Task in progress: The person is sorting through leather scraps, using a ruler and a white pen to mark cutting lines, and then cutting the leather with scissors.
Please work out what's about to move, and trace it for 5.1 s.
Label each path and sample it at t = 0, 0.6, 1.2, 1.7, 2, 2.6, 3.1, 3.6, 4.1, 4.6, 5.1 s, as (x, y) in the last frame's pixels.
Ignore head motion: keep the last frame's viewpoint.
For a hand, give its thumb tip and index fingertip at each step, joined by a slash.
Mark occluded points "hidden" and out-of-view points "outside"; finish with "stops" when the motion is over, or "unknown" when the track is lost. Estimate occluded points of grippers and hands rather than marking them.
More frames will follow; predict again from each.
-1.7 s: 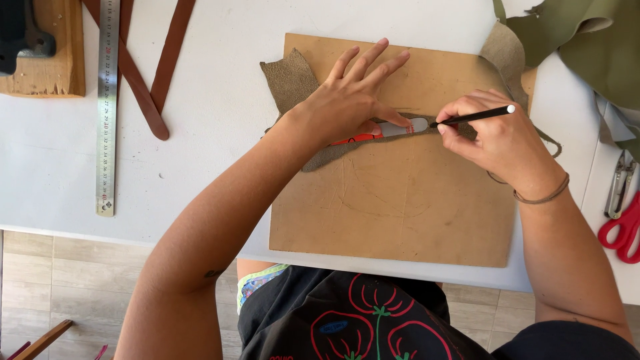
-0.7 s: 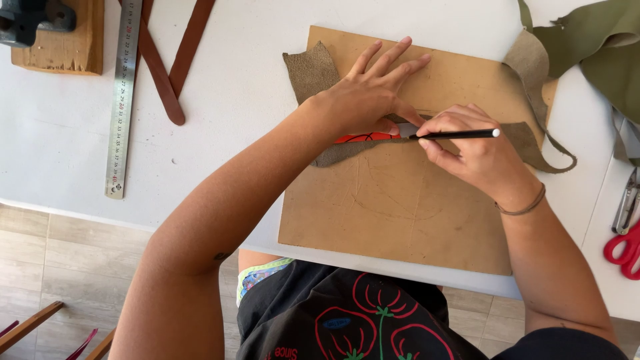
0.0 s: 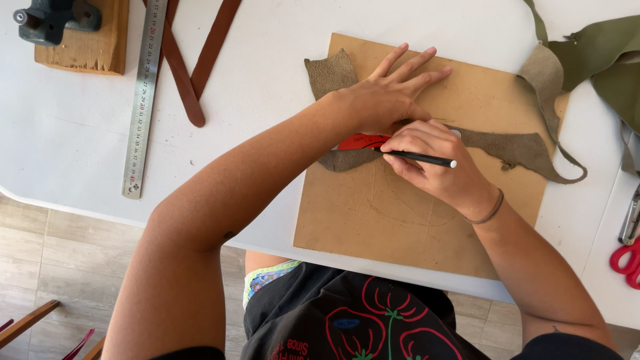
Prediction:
black pen with white end: (416, 157) (413, 155) (409, 151) (374, 152) (358, 154) (364, 149) (437, 142) (596, 119) (489, 152) (211, 61) (229, 69)
red and gray strip template: (368, 142) (382, 139) (383, 140) (422, 139) (412, 140) (411, 140) (389, 137) (518, 84) (476, 86) (491, 98) (491, 98)
steel ruler: (148, 70) (148, 70) (148, 70) (148, 70) (148, 70) (148, 70) (148, 70) (148, 70) (148, 70) (148, 70) (177, 16)
tan-brown leather strip: (216, 38) (216, 38) (216, 38) (216, 38) (216, 38) (216, 38) (216, 38) (216, 38) (216, 38) (216, 38) (282, 30)
dark brown leather strip: (177, 64) (177, 64) (177, 64) (177, 64) (177, 64) (177, 64) (177, 64) (177, 64) (177, 64) (177, 64) (193, 54)
left hand: (409, 120)/(433, 132) (387, 114)/(396, 118) (319, 120)/(336, 138) (316, 117)/(338, 142) (314, 115)/(333, 141) (316, 116)/(328, 140) (307, 109)/(316, 108) (188, 234)/(175, 237) (254, 227)/(249, 218) (163, 198)/(144, 178) (159, 142)/(159, 157)
right hand: (386, 153)/(385, 151) (382, 151)/(384, 146) (377, 150)/(378, 146) (343, 153)/(343, 147) (328, 153)/(327, 149) (331, 146)/(329, 141) (415, 147)/(418, 139) (558, 110)/(583, 124) (499, 111)/(487, 114) (205, 61)/(165, 72) (202, 79)/(211, 80)

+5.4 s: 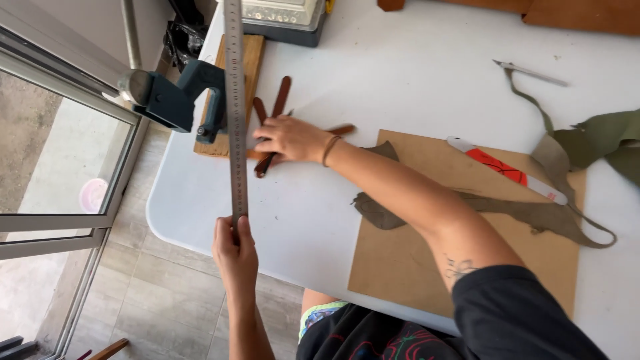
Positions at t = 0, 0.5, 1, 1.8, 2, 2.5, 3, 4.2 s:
black pen with white end: (268, 160) (364, 182) outside (592, 206) (577, 229) (607, 244) stops
gray-brown suede leather scrap: (385, 205) (385, 205) (385, 205) (385, 205) (385, 205) (388, 178) (385, 179) (398, 181)
steel ruler: (236, 110) (268, 131) (272, 127) (298, 149) (300, 137) (291, 146) stops
red-handled scissors: outside outside outside outside outside outside outside (511, 230)
olive green leather piece: (600, 140) (600, 140) (627, 144) outside outside stops
tan-brown leather strip: (325, 135) (291, 124) stops
dark brown leather strip: (263, 120) (256, 150) stops
left hand: (240, 219)/(245, 229) (283, 232)/(284, 233) (285, 228)/(285, 241) (304, 223)/(293, 206) (304, 220)/(295, 202) (434, 209)/(447, 196) (479, 208)/(465, 197) (501, 201)/(500, 202)
right hand: (267, 171)/(258, 148) (370, 155)/(373, 166) (638, 111)/(631, 89) outside (573, 250)/(598, 228) outside outside (494, 249)/(504, 271)

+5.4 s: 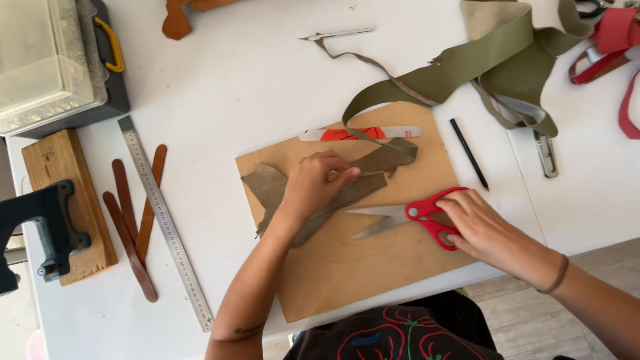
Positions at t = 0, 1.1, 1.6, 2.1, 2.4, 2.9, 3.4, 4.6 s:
red and gray strip template: (360, 133) (360, 133) (360, 133) (405, 128) (452, 83) (459, 78) stops
gray-brown suede leather scrap: (280, 195) (306, 200) stops
steel ruler: (166, 223) (166, 223) (166, 223) (166, 223) (171, 214) (141, 203) (346, 192) (344, 202)
red-handled scissors: (415, 211) (412, 210) (412, 210) (412, 210) (412, 210) (414, 210) (480, 162) (472, 135)
small suede offcut: (386, 156) hidden (512, 35) (512, 35) (512, 35) (512, 35) (512, 35) hidden
left hand: (356, 171)/(349, 178) (325, 249)/(310, 227) (333, 243)/(317, 223) (225, 261)/(201, 261) (201, 269)/(185, 277) (172, 297)/(170, 291) (271, 258)/(266, 248) (349, 247)/(324, 221)

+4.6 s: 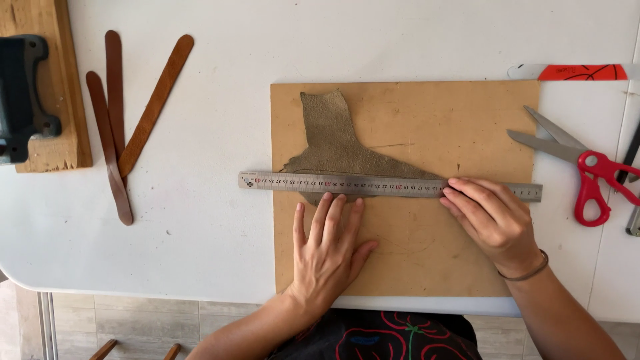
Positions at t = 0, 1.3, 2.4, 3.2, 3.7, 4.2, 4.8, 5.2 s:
left hand: (377, 239)/(359, 201) (386, 247)/(356, 205) (310, 206)/(325, 189) (311, 205)/(330, 190) (314, 208)/(331, 190) stops
right hand: (444, 192)/(450, 187) (458, 194)/(462, 183) (459, 190)/(453, 180) (452, 198)/(461, 185) (456, 193)/(461, 175) (455, 192)/(456, 178) (456, 192)/(455, 178) (456, 193)/(462, 183)

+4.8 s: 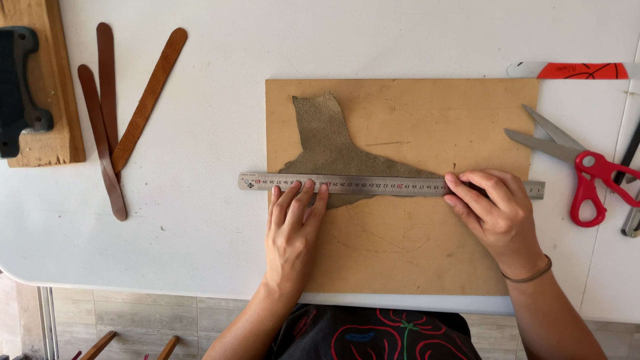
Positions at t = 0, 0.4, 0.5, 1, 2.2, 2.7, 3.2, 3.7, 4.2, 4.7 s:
steel ruler: (391, 186) (391, 186) (391, 186) (392, 187) (390, 189) (382, 188) (379, 188) stops
silver craft knife: hidden hidden hidden hidden hidden (398, 50) (368, 193) (309, 179) (317, 179) (322, 180)
left hand: (305, 203)/(324, 189) (309, 207)/(324, 189) (309, 207)/(324, 189) (308, 209)/(322, 190) (367, 248)/(342, 190) (372, 254)/(344, 190) (371, 250)/(342, 189) (376, 252)/(338, 188) (377, 253)/(339, 189) (377, 249)/(334, 188)
right hand: (450, 191)/(449, 177) (450, 193)/(456, 183) (451, 192)/(455, 183) (449, 193)/(450, 185) (480, 1)/outside (403, 47)/(414, 49) (370, 198)/(380, 181) (328, 174)/(313, 176) (336, 178)/(322, 177) (343, 180)/(343, 188)

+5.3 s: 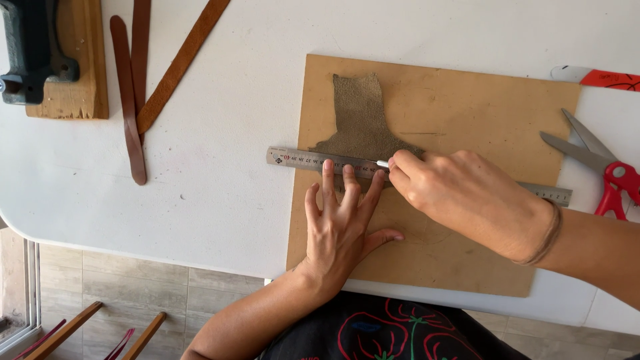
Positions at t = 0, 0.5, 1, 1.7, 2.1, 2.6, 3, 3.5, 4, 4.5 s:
silver craft knife: (391, 166) (429, 171) (465, 177) (364, 160) (363, 160) (383, 165) (410, 170) (443, 175) (441, 172) (466, 177)
left hand: (409, 236)/(380, 170) (408, 233)/(381, 172) (409, 235)/(380, 172) (411, 234)/(373, 171) (414, 236)/(381, 173) (413, 239)/(384, 173) (415, 237)/(389, 176) (421, 232)/(393, 176) (441, 244)/(425, 176) (444, 242)/(427, 176)
right hand: (442, 165)/(427, 186) (489, 171)/(468, 191) (538, 182)/(496, 189) (387, 162)/(372, 158) (392, 161)/(369, 157) (423, 163)/(415, 181) (460, 168)/(449, 192) (494, 177)/(474, 193) (492, 169)/(477, 190) (522, 176)/(502, 196)

